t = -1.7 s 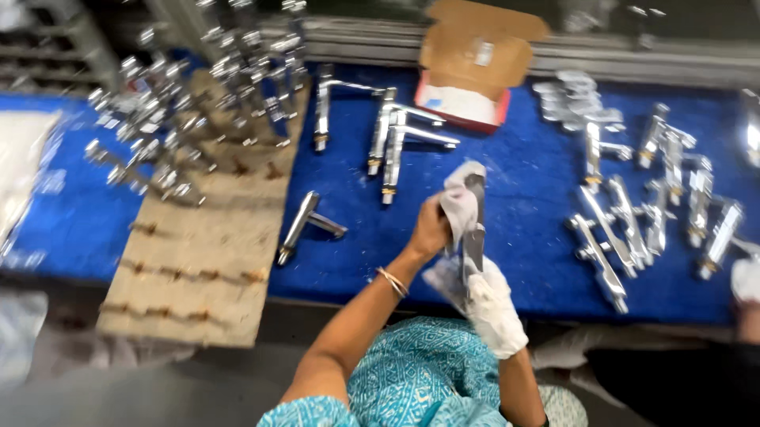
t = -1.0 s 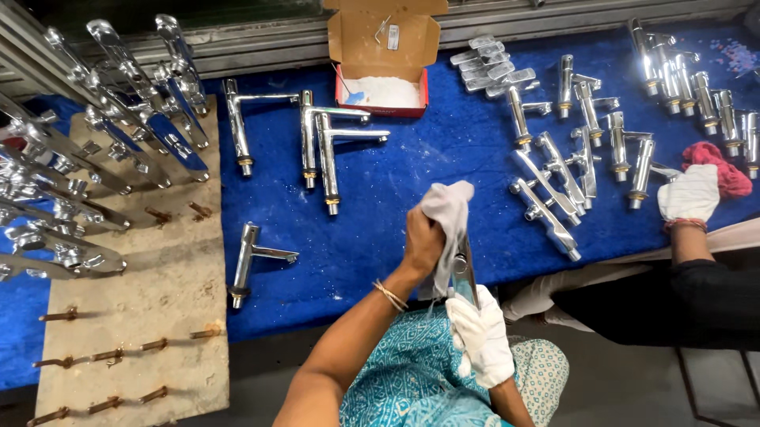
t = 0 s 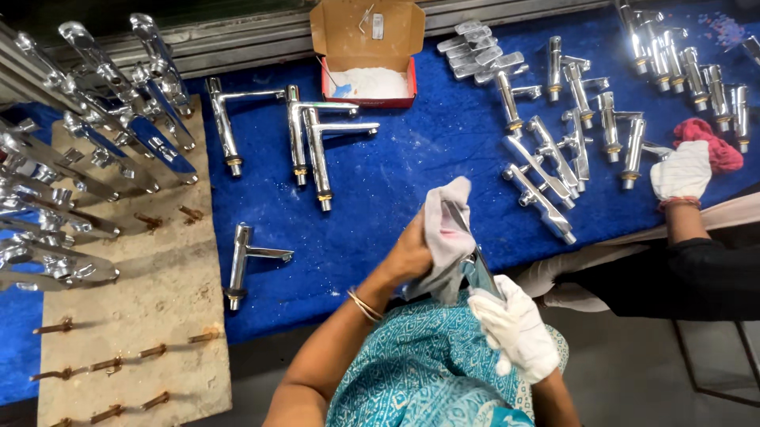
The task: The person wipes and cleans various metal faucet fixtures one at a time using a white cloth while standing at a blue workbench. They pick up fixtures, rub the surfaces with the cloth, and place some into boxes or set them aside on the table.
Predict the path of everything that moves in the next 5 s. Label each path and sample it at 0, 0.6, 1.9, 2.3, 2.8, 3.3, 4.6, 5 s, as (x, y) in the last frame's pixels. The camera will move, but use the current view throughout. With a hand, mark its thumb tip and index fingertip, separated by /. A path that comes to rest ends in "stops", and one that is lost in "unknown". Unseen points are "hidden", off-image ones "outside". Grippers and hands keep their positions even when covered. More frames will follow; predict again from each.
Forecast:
white wiping cloth: (446, 235) (436, 253) (411, 217) (424, 219) (413, 192) (409, 198) (424, 211) (416, 209)
flat chrome faucet body: (473, 259) (473, 261) (451, 244) (445, 259) (451, 233) (446, 236) hidden (434, 250)
left hand: (462, 238)/(458, 201) (453, 241)/(453, 215) (410, 203)/(421, 198) (460, 244)/(448, 205) (437, 189)/(438, 158) (427, 200)/(430, 169) (432, 231)/(441, 206) (419, 214)/(432, 185)
right hand: (479, 306)/(475, 291) (478, 308)/(478, 303) (456, 291)/(458, 287) (444, 277)/(457, 280) (452, 258)/(465, 274) (444, 265)/(452, 281) (439, 260)/(450, 256) (441, 268)/(450, 272)

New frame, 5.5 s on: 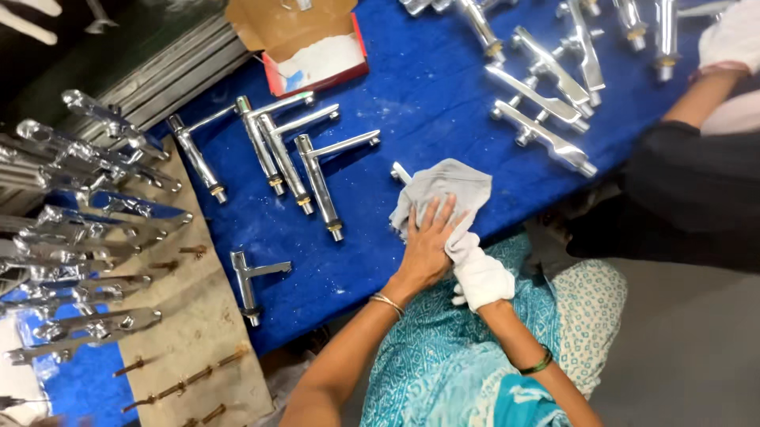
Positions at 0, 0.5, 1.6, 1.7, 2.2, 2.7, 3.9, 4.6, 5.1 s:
white wiping cloth: (446, 199) (439, 189) (418, 247) (444, 238) (449, 258) (468, 278) (431, 252) (428, 202) (443, 212)
flat chrome faucet body: (430, 208) hidden (437, 177) (442, 172) (469, 199) (464, 194) (486, 266) (458, 248) (466, 248)
left hand: (464, 248)/(466, 214) (461, 225)/(464, 196) (451, 234)/(448, 206) (466, 228)/(461, 200) (452, 248)/(459, 219) (478, 253)/(474, 226) (437, 249)/(452, 225) (434, 196)/(438, 184) (453, 229)/(445, 191)
right hand: (453, 250)/(454, 258) (460, 255)/(457, 260) (442, 249)/(444, 234) (451, 269)/(451, 237) (476, 282)/(471, 253) (471, 269)/(472, 234) (510, 304)/(502, 283) (458, 302)/(465, 282) (468, 306)/(476, 271)

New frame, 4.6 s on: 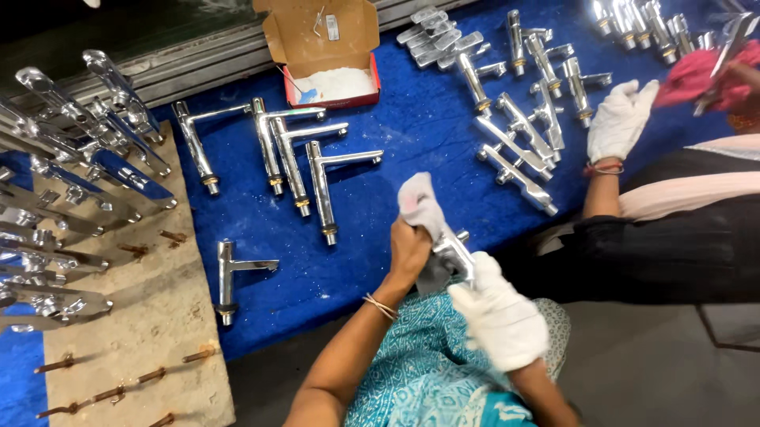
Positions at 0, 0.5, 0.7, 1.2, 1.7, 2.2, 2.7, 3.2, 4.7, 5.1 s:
white wiping cloth: (422, 216) (438, 222) (427, 223) (438, 227) (437, 236) (464, 273) (478, 277) (471, 282) (388, 234) (388, 233)
flat chrome faucet body: (455, 249) (457, 254) (448, 265) (459, 268) (458, 270) (487, 241) (495, 228) (491, 229) (569, 187) (570, 168)
left hand: (429, 210)/(431, 201) (448, 236)/(440, 205) (429, 211)/(438, 198) (443, 217)/(449, 200) (443, 223)/(453, 206) (476, 273)/(478, 249) (490, 279)/(496, 250) (483, 266)/(493, 247) (386, 216)/(379, 205) (387, 220)/(382, 232)
right hand: (456, 295)/(458, 281) (460, 304)/(464, 276) (444, 309)/(460, 274) (458, 315)/(469, 280) (462, 319)/(469, 282) (511, 276)/(486, 267) (495, 269)/(491, 254) (504, 267)/(490, 254) (551, 208)/(565, 188) (539, 194)/(564, 199)

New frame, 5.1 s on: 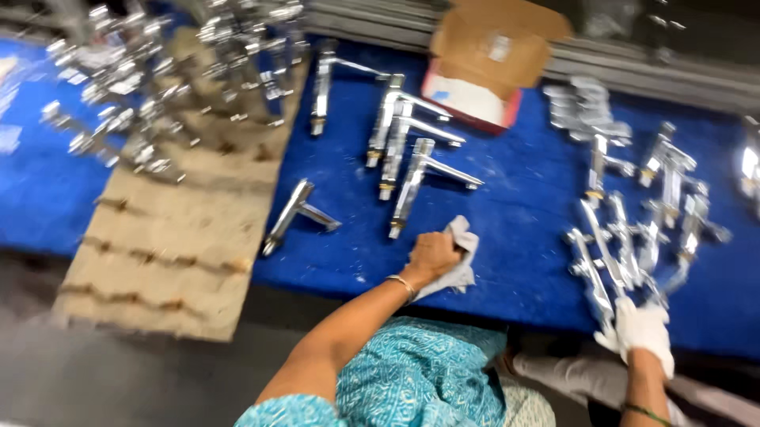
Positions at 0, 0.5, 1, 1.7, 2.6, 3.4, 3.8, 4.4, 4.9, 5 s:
white wiping cloth: (456, 256) (441, 257) (325, 171) (347, 125) (485, 276) (487, 296) (486, 296) (472, 350) (485, 378) (475, 331)
tall chrome lever faucet: (322, 89) (322, 89) (322, 89) (339, 87) (482, 236) (472, 247) (477, 248) (480, 283) (498, 306) (493, 288)
left hand: (463, 244)/(449, 252) (445, 240)/(437, 242) (306, 172)/(313, 162) (384, 110)/(375, 87) (525, 317)/(533, 307) (532, 320)/(540, 315) (520, 299)/(526, 292) (505, 313)/(513, 302) (522, 331)/(529, 326) (518, 317)/(523, 308)
right hand: (624, 299)/(643, 316) (530, 294)/(540, 289) (495, 297)/(512, 288) (535, 307)/(544, 308) (549, 327)/(556, 319) (521, 338)/(533, 331) (531, 337)/(527, 344) (547, 342)/(532, 335) (596, 345)/(574, 317) (560, 331)/(543, 321)

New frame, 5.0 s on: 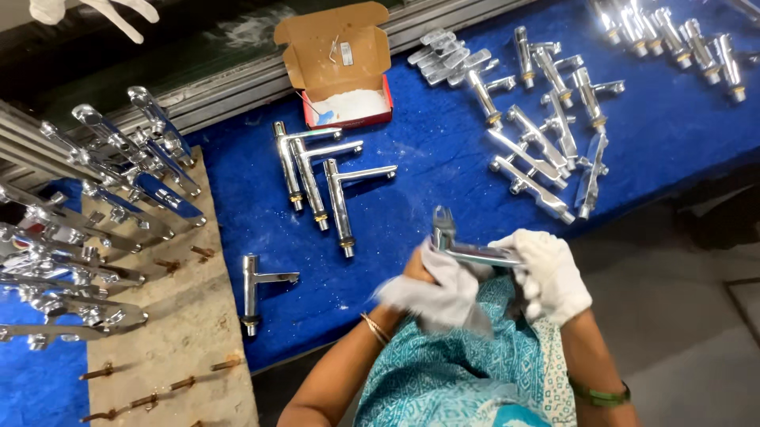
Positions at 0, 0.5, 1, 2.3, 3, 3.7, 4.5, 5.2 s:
white wiping cloth: (437, 297) (470, 323) (447, 202) (453, 207) (453, 227) (458, 225) (473, 221) (476, 204)
tall chrome lever faucet: (446, 249) (466, 258) (460, 200) (494, 200) (498, 209) (473, 186) (532, 203) (477, 259)
left hand: (465, 263)/(467, 253) (474, 284)/(480, 253) (453, 182)/(441, 168) (454, 192)/(462, 182) (458, 204)/(465, 189) (476, 210)/(480, 198) (483, 237)/(478, 207) (481, 179)/(482, 174)
right hand: (495, 256)/(482, 255) (508, 229)/(493, 238) (469, 235)/(467, 220) (507, 219)/(495, 204) (523, 216)/(507, 211) (500, 191)/(485, 190) (493, 213)/(510, 193) (456, 271)/(462, 238)

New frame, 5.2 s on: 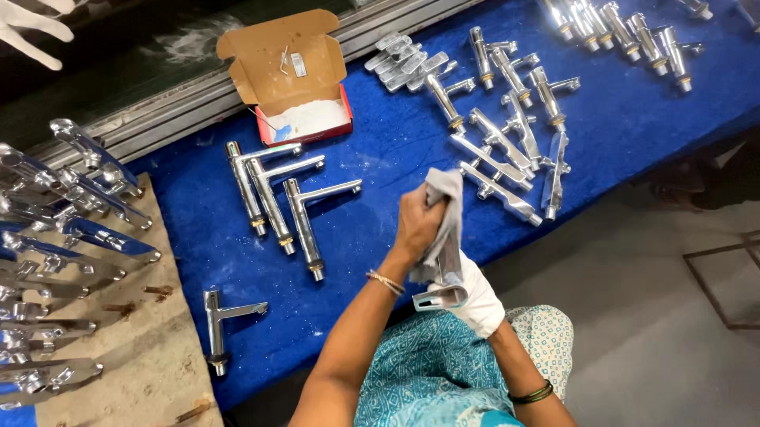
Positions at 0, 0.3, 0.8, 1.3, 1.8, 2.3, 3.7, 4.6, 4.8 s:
white wiping cloth: (442, 219) (441, 215) (435, 212) (451, 250) (452, 243) (407, 209) (418, 292) (394, 228) (448, 249)
tall chrome lever faucet: (449, 275) (448, 274) (449, 265) (440, 274) (440, 265) (434, 267) (479, 240) (488, 268) (460, 282)
left hand: (444, 194)/(445, 188) (444, 219)/(439, 195) (435, 186)/(441, 185) (455, 263)/(446, 228) (456, 256)/(450, 230) (441, 232)/(434, 214) (422, 274)/(426, 270) (392, 242)/(399, 228) (463, 268)/(461, 256)
right hand: (430, 288)/(432, 254) (431, 288)/(433, 255) (428, 285)/(427, 255) (437, 292)/(432, 276) (438, 293)/(436, 286) (431, 290)/(427, 262) (484, 257)/(499, 255) (474, 285)/(481, 315) (444, 299)/(452, 335)

